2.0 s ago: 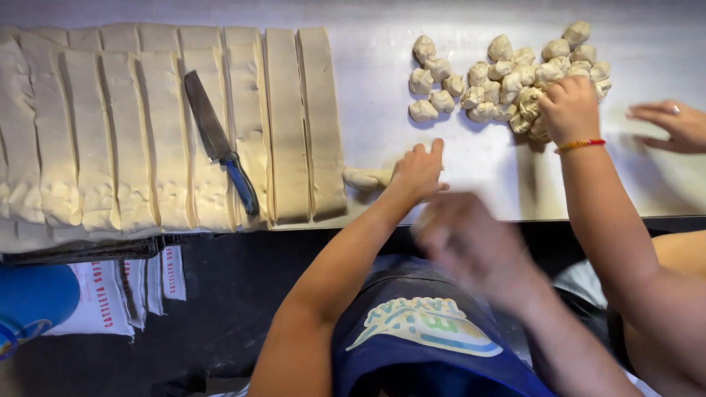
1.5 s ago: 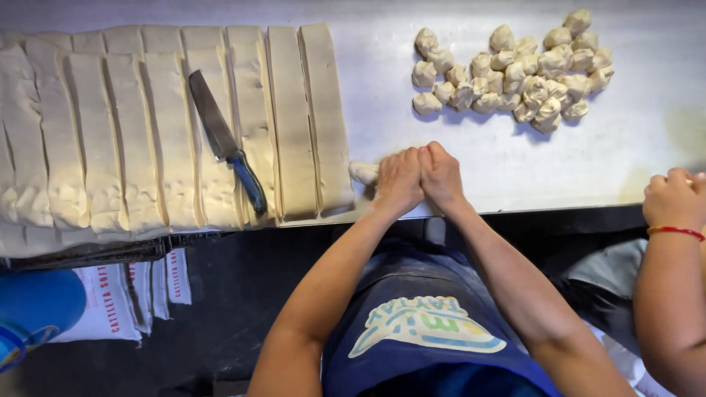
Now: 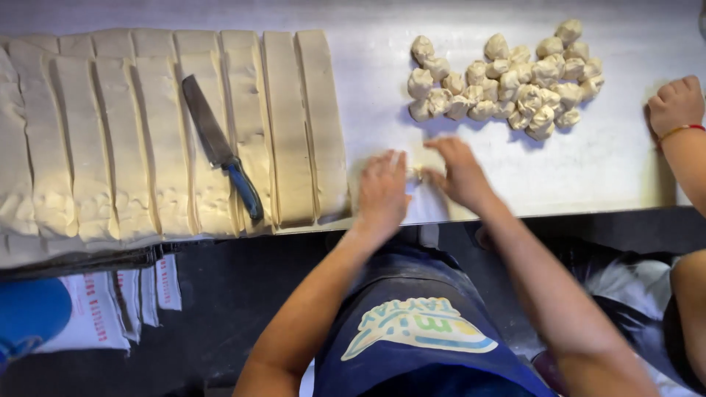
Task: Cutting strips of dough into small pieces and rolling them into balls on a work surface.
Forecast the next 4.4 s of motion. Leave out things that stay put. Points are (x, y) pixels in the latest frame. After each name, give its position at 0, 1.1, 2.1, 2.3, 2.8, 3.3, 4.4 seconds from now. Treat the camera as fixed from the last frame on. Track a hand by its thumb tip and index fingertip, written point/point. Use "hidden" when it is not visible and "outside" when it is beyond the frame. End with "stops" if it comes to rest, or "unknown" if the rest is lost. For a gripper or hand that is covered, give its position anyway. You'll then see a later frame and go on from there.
small dough ball: hidden hidden hidden (439, 156) (439, 130) (439, 130) hidden
small dough ball: hidden hidden hidden (385, 136) (436, 185) (479, 146) hidden
left hand: (412, 197)/(404, 158) (407, 178)/(403, 146) (395, 129)/(388, 140) (412, 128)/(386, 132) (385, 180)/(383, 168) (401, 98)/(402, 73) (310, 180)/(301, 154)
right hand: (425, 165)/(426, 137) (437, 170)/(447, 140) (388, 263)/(380, 267) (428, 186)/(437, 160) (419, 180)/(423, 175) (465, 139)/(478, 119) (340, 146)/(340, 143)

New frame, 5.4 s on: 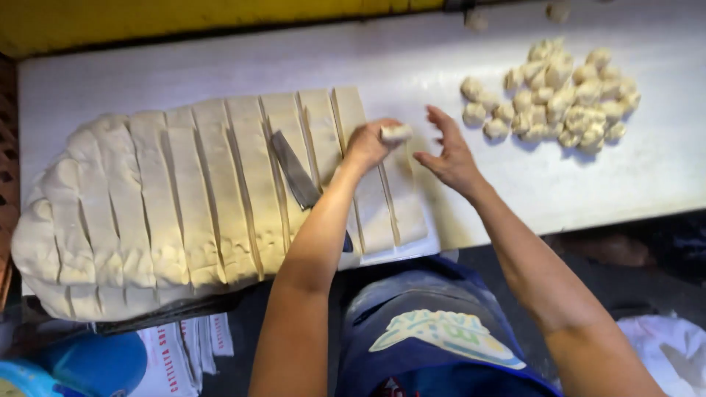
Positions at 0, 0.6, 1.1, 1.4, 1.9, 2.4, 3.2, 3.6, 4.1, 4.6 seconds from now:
long dough strip: (395, 135) (447, 213) (482, 218) (483, 205) (478, 197) (471, 197) (448, 224) (410, 216) (402, 216) (402, 218)
left hand: (399, 148)/(402, 129) (430, 208)/(426, 178) (471, 236)/(448, 207) (457, 182)/(439, 191) (441, 185)/(432, 165) (451, 183)/(432, 190) (462, 219)/(444, 212) (482, 200)/(463, 206) (465, 184)/(456, 162) (466, 183)/(458, 173)
right hand: (412, 161)/(423, 120) (488, 260)/(458, 239) (460, 250)/(463, 205) (458, 202)/(469, 204) (447, 201)/(443, 182) (470, 204)/(487, 191) (476, 255)/(475, 210) (476, 220)/(490, 206) (467, 185)/(463, 165) (466, 185)/(456, 176)

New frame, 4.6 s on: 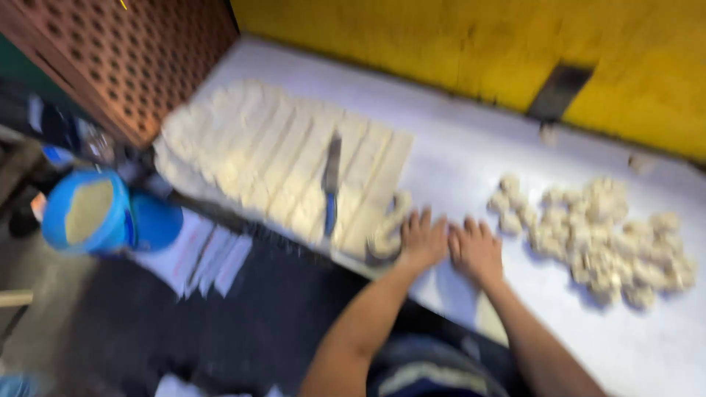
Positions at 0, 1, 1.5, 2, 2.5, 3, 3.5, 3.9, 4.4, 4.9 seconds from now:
long dough strip: (388, 240) (384, 253) (382, 253) (378, 246) (379, 245) (378, 246) (379, 231) (382, 232) (380, 232) (388, 230)
left hand: (444, 235)/(444, 224) (453, 290)/(456, 260) (470, 273)/(466, 243) (448, 278)/(449, 258) (433, 260)/(435, 246) (446, 255)/(444, 252) (414, 258)/(411, 243) (436, 249)/(434, 235) (417, 261)/(420, 246) (418, 252)/(421, 237)
right hand: (449, 241)/(449, 232) (470, 258)/(466, 269) (449, 307)/(444, 291) (457, 246)/(456, 258) (493, 238)/(504, 229) (442, 274)/(443, 283) (420, 237)/(418, 246) (415, 292)/(420, 304) (423, 234)/(423, 244) (478, 230)/(493, 222)

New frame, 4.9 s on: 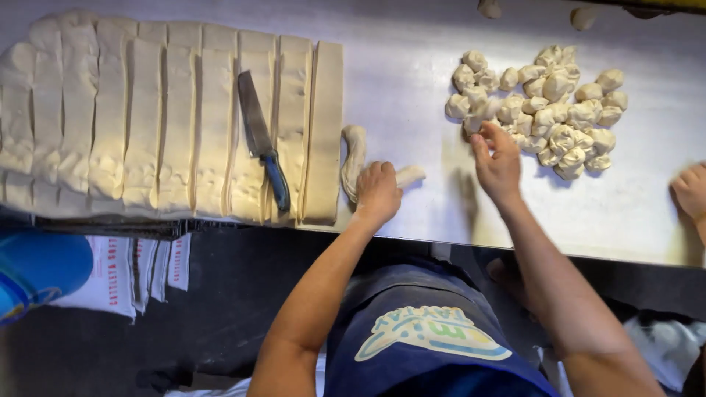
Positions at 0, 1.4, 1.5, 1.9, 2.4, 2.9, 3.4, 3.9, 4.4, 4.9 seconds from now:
long dough strip: (354, 179) (361, 167) (365, 169) (398, 165) (421, 189) (401, 194) (399, 192) (408, 183) (387, 185) (392, 185)
left hand: (395, 192)/(393, 176) (429, 153)/(418, 158) (436, 179)/(429, 158) (412, 172)/(388, 162) (447, 203)/(443, 182) (447, 203)/(444, 189) (461, 200)/(449, 163) (419, 198)/(417, 176) (436, 185)/(426, 164) (425, 190)/(418, 180)
right hand: (457, 151)/(469, 136) (418, 246)/(423, 254) (424, 224)/(441, 209) (413, 188)/(418, 171) (465, 199)/(468, 181) (449, 172)/(447, 179) (540, 338)/(524, 291) (425, 168)/(423, 179) (443, 228)/(453, 226) (417, 165)/(420, 177)

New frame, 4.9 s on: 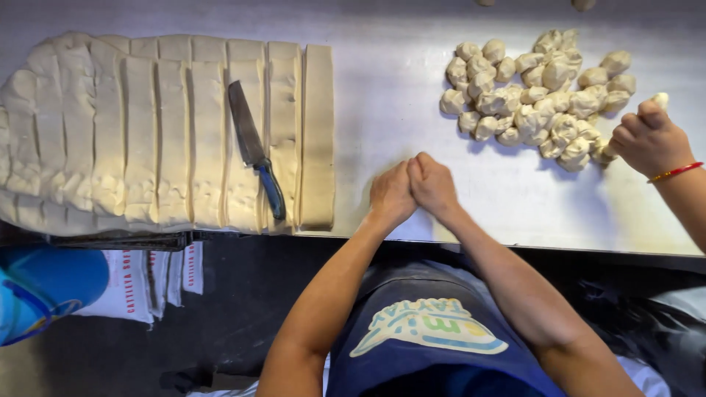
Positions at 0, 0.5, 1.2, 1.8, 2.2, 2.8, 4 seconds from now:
long dough strip: (386, 182) (391, 175) (413, 176) (437, 177) (408, 179) hidden hidden
left hand: (418, 186)/(412, 176) (431, 209)/(426, 163) (446, 189)/(443, 176) (436, 184)/(442, 147) (399, 197)/(387, 157) (389, 182)/(388, 186) (385, 184)/(373, 192)
right hand: (411, 160)/(415, 171) (471, 166)/(486, 134) (450, 158)/(451, 169) (447, 167)/(438, 161) (417, 155)/(413, 163) (394, 199)/(394, 205) (479, 80)/(473, 62)

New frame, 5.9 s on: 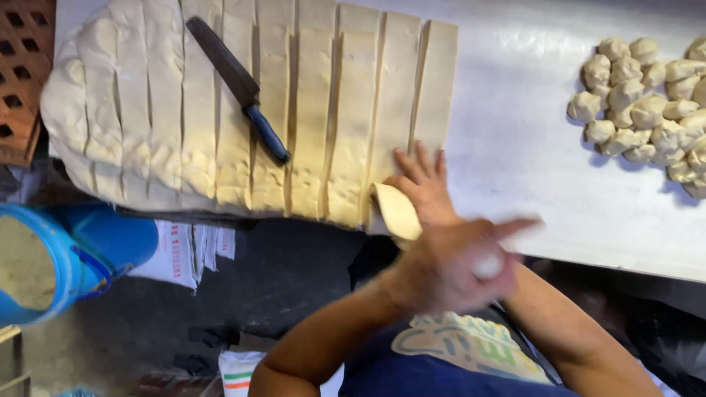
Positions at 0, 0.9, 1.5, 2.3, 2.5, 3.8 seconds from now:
long dough strip: (403, 218) (563, 217) (543, 203) (487, 220) (463, 209) (438, 221)
left hand: (506, 250)/(525, 225) (516, 202)/(518, 177) (523, 171)/(493, 174) (516, 235)/(521, 213) (530, 217)/(533, 192) (515, 235)/(517, 214)
right hand: (409, 199)/(392, 187) (513, 221)/(517, 191) (516, 190)/(534, 181) (524, 253)/(534, 218) (527, 221)/(533, 195) (536, 209)/(526, 207)

